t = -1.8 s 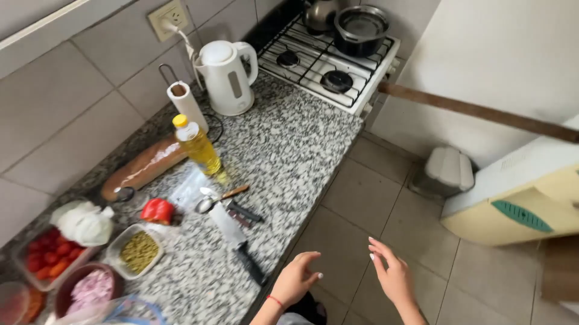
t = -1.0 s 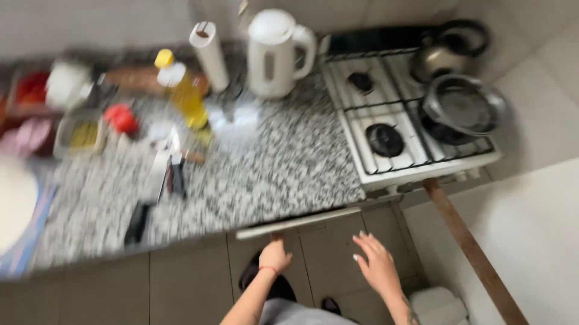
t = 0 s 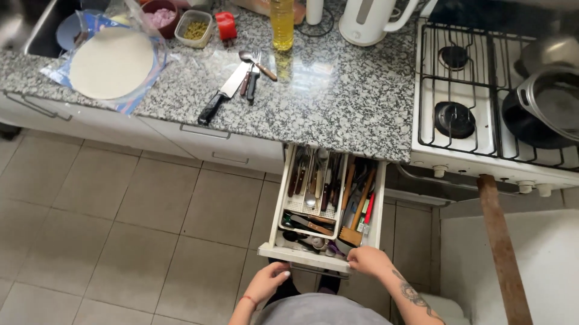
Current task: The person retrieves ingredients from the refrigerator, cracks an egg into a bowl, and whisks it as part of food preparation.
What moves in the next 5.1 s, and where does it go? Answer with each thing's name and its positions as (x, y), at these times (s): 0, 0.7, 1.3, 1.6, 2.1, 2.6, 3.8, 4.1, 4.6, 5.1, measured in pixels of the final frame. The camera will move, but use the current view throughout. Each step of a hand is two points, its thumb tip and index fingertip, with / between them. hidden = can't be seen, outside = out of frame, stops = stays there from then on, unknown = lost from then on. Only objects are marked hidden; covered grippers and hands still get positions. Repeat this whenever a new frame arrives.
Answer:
white cutlery drawer: (326, 208) (312, 187) (312, 187) (312, 187) (312, 187) (312, 187) hidden hidden hidden hidden
metal pizza cutter: hidden hidden hidden hidden hidden (377, 186) (46, 180) outside outside hidden
left hand: (287, 274)/(290, 267) (232, 251)/(235, 247) (230, 251)/(235, 248) (232, 245)/(235, 243) (225, 254)/(229, 252) (246, 246)/(250, 246) (64, 183)/(75, 173) (4, 174)/(3, 157) outside outside
right hand: (350, 262)/(351, 265) (375, 196)/(378, 187) (368, 188)/(361, 180) (370, 183)/(370, 172) (357, 161)/(364, 154) (384, 184)/(385, 168) (59, 183)/(50, 177) outside/(4, 155) outside outside

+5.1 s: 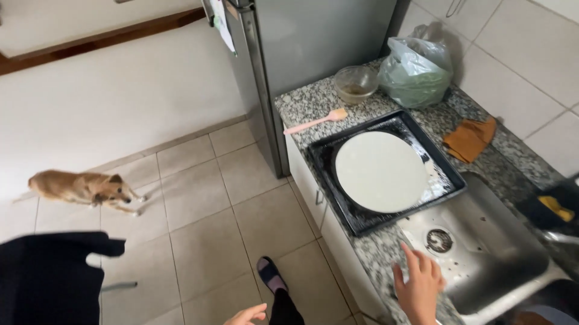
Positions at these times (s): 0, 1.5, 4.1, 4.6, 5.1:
gray refrigerator door: (251, 99) (187, 0) (232, 195) stops
yellow Natura sauce packet: hidden hidden hidden (224, 174) (159, 105)
left hand: (261, 321)/(264, 302) (102, 14)/(112, 16) unknown
right hand: (394, 265)/(402, 243) outside (201, 159)/(210, 165) (221, 159)/(232, 169) (161, 109)/(168, 107)

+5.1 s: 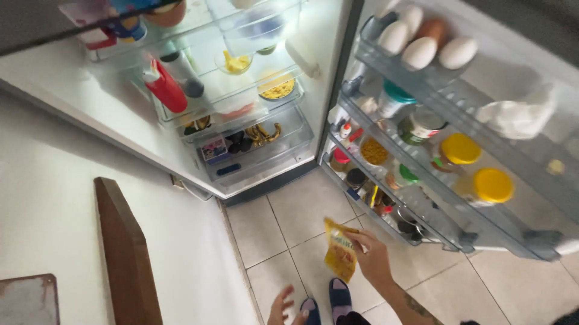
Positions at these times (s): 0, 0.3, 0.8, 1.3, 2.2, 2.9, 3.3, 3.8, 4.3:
yellow Natura sauce packet: (341, 250) (346, 277) (378, 272) (372, 294) (363, 324) outside outside outside outside
left hand: (307, 310)/(289, 286) (343, 319)/(342, 306) outside/(368, 311) outside/(388, 324) (368, 322)/(362, 309) outside outside outside outside
right hand: (351, 243)/(347, 231) (371, 254)/(382, 256) (377, 318)/(373, 307) (405, 321)/(397, 296) outside (394, 321)/(384, 319) outside (417, 315)/(414, 300) outside

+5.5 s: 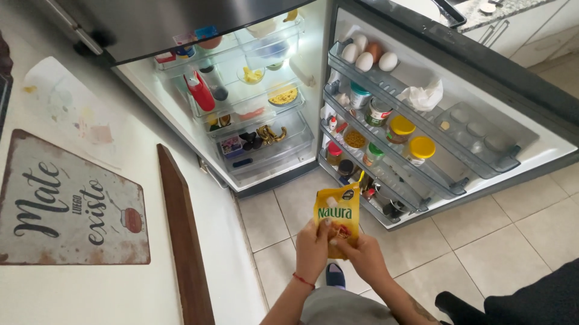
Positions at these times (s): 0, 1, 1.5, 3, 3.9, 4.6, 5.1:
yellow Natura sauce packet: (337, 219) (345, 237) (342, 239) (334, 248) (334, 241) (345, 242) (353, 233)
left hand: (330, 219)/(330, 226) (341, 228)/(335, 238) (330, 235)/(336, 232) (334, 228)/(329, 235) (330, 216)/(329, 228) (343, 219)/(343, 218) (346, 240)/(346, 232)
right hand: (333, 241)/(337, 243) (354, 219)/(355, 212) (359, 236)/(352, 223) (356, 234)/(350, 228) (354, 221)/(358, 239) (359, 222)/(353, 219) (386, 204)/(381, 193)

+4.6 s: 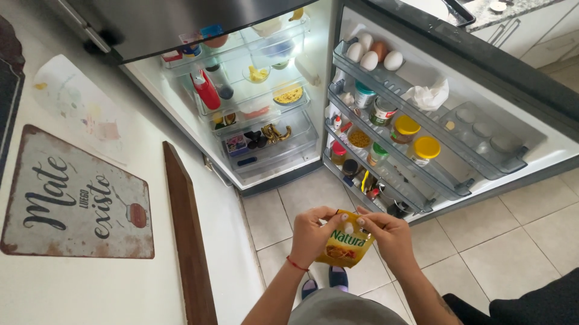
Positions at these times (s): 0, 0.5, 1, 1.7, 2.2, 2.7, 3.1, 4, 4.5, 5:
gray refrigerator door: (432, 119) (432, 119) (434, 111) (436, 102) (436, 102) (436, 102) (434, 87) (343, 114) hidden hidden
yellow Natura sauce packet: (346, 239) (355, 230) (283, 228) (404, 199) (577, 135) (565, 136) (524, 155) (492, 166) (531, 94) outside
left hand: (345, 216)/(344, 215) (347, 237)/(347, 229) (283, 230)/(281, 225) (383, 205)/(383, 195) (369, 131)/(372, 126) (459, 99)/(466, 94) (557, 118)/(575, 87) (364, 198)/(363, 168) (547, 66)/(537, 72) outside
right hand: (361, 220)/(355, 217) (388, 202)/(383, 191) unknown

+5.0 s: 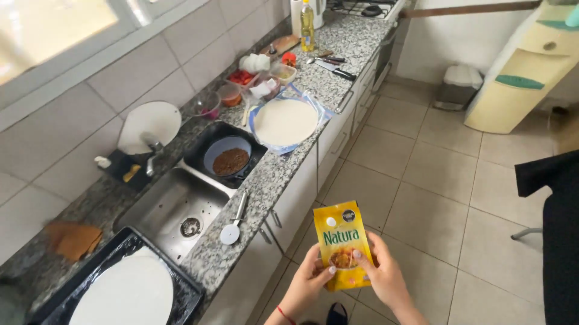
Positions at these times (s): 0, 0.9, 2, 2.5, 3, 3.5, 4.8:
yellow Natura sauce packet: (344, 245) (324, 82) hidden hidden hidden hidden hidden
left hand: (333, 266)/(331, 243) (325, 90)/(310, 89) outside outside outside outside outside
right hand: (355, 250)/(361, 235) (453, 81)/(449, 85) outside outside outside outside outside

